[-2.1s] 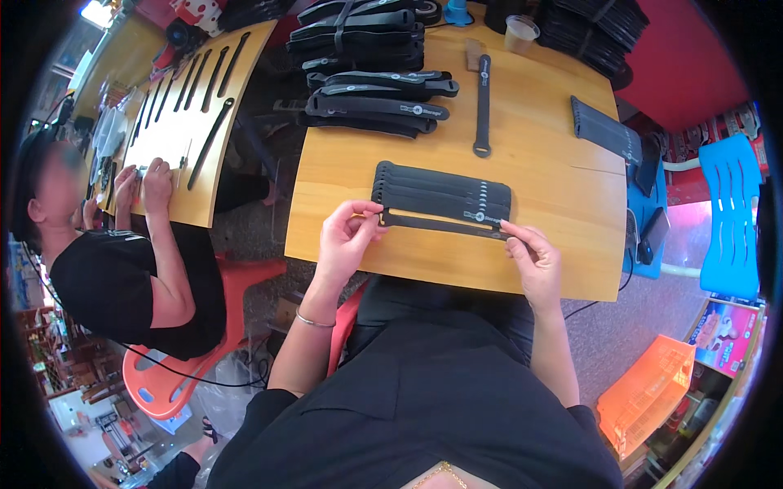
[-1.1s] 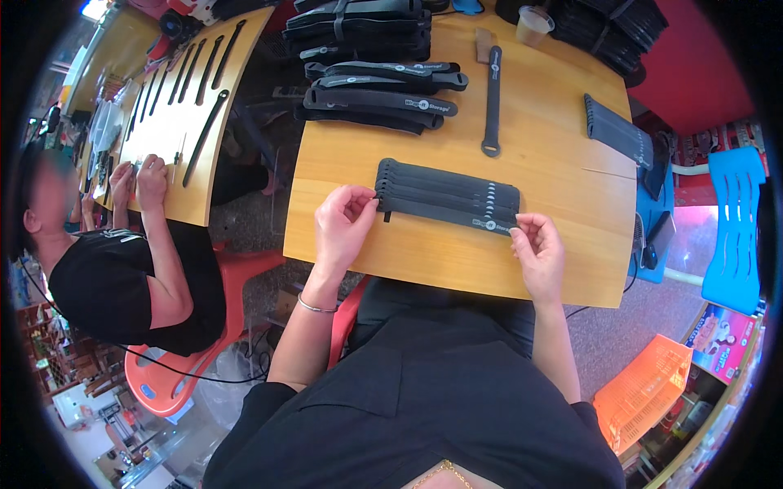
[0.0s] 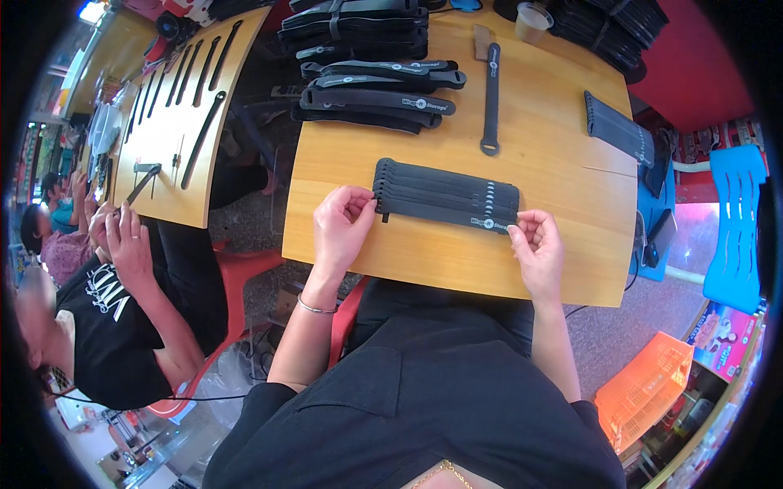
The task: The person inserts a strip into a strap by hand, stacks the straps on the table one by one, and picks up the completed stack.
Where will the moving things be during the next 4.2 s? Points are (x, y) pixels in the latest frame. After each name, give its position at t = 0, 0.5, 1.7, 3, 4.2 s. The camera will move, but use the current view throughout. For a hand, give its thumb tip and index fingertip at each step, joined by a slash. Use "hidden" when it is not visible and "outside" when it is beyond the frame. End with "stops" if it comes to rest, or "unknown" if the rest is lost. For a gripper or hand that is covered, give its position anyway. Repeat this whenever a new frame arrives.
right hand: (512, 226)/(522, 213) (512, 226)/(522, 213) (509, 226)/(520, 213) (509, 225)/(517, 222) (448, 267)/(457, 219)

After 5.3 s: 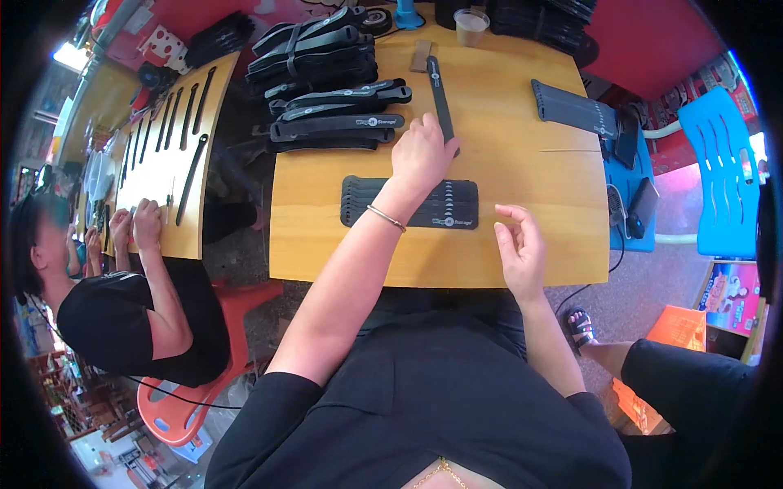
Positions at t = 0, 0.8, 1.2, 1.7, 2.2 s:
black strap with white logo: (442, 104) (503, 152) (439, 240) (413, 236) (407, 225)
left hand: (453, 143)/(434, 125) (461, 189)/(460, 179) (387, 246)/(389, 238) (351, 234)/(355, 225) (344, 221)/(344, 217)
right hand: (501, 224)/(502, 209) (501, 186)/(508, 152) (497, 238)/(497, 223) (484, 237)/(481, 229) (481, 229)/(481, 218)

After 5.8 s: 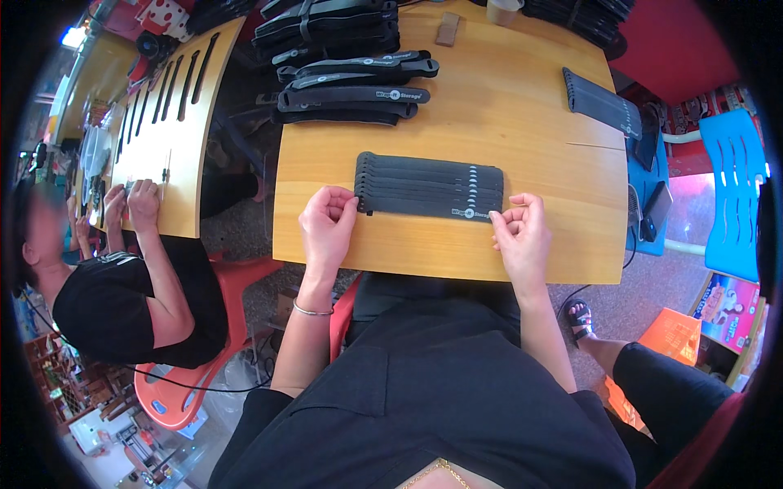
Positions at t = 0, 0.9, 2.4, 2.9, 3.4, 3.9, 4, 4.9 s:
stack of overlapping black straps: (429, 183) (429, 183) (429, 183) (429, 183) (430, 193) (407, 221) (426, 215) (505, 223)
left hand: (356, 197)/(354, 195) (401, 190)/(400, 148) (383, 190)/(369, 146) (366, 194)/(354, 159) (366, 194)/(349, 155) (369, 222)/(338, 152) (369, 209)/(349, 154) (454, 201)/(467, 216)
right hand: (496, 210)/(515, 197) (403, 211)/(420, 156) (486, 191)/(510, 149) (502, 174)/(509, 148) (483, 192)/(493, 186) (481, 271)/(490, 260) (521, 258)/(531, 245) (594, 220)/(593, 213)

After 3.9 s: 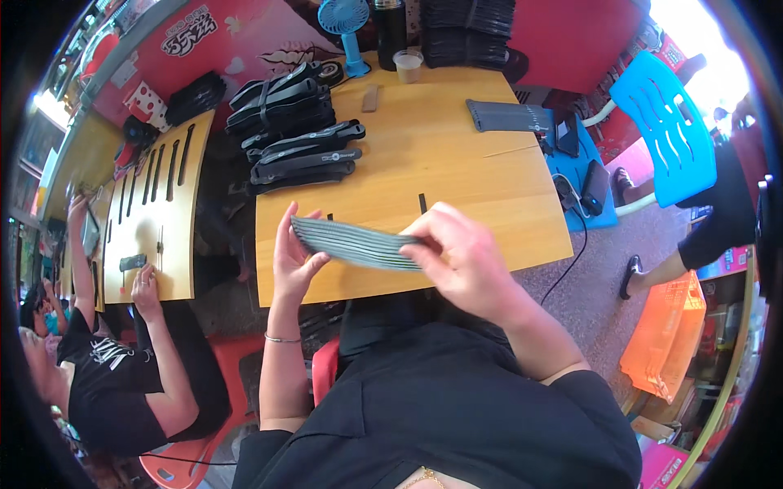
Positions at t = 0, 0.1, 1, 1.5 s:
stack of overlapping black straps: (363, 244) (377, 236) (449, 232) (446, 235)
left hand: (333, 248)/(303, 201) (331, 237)/(311, 201) (394, 217)/(410, 231) (387, 222)/(400, 231)
right hand: (411, 245)/(414, 234) (437, 226)/(443, 216) (516, 201)/(516, 198) (506, 202)/(502, 196)

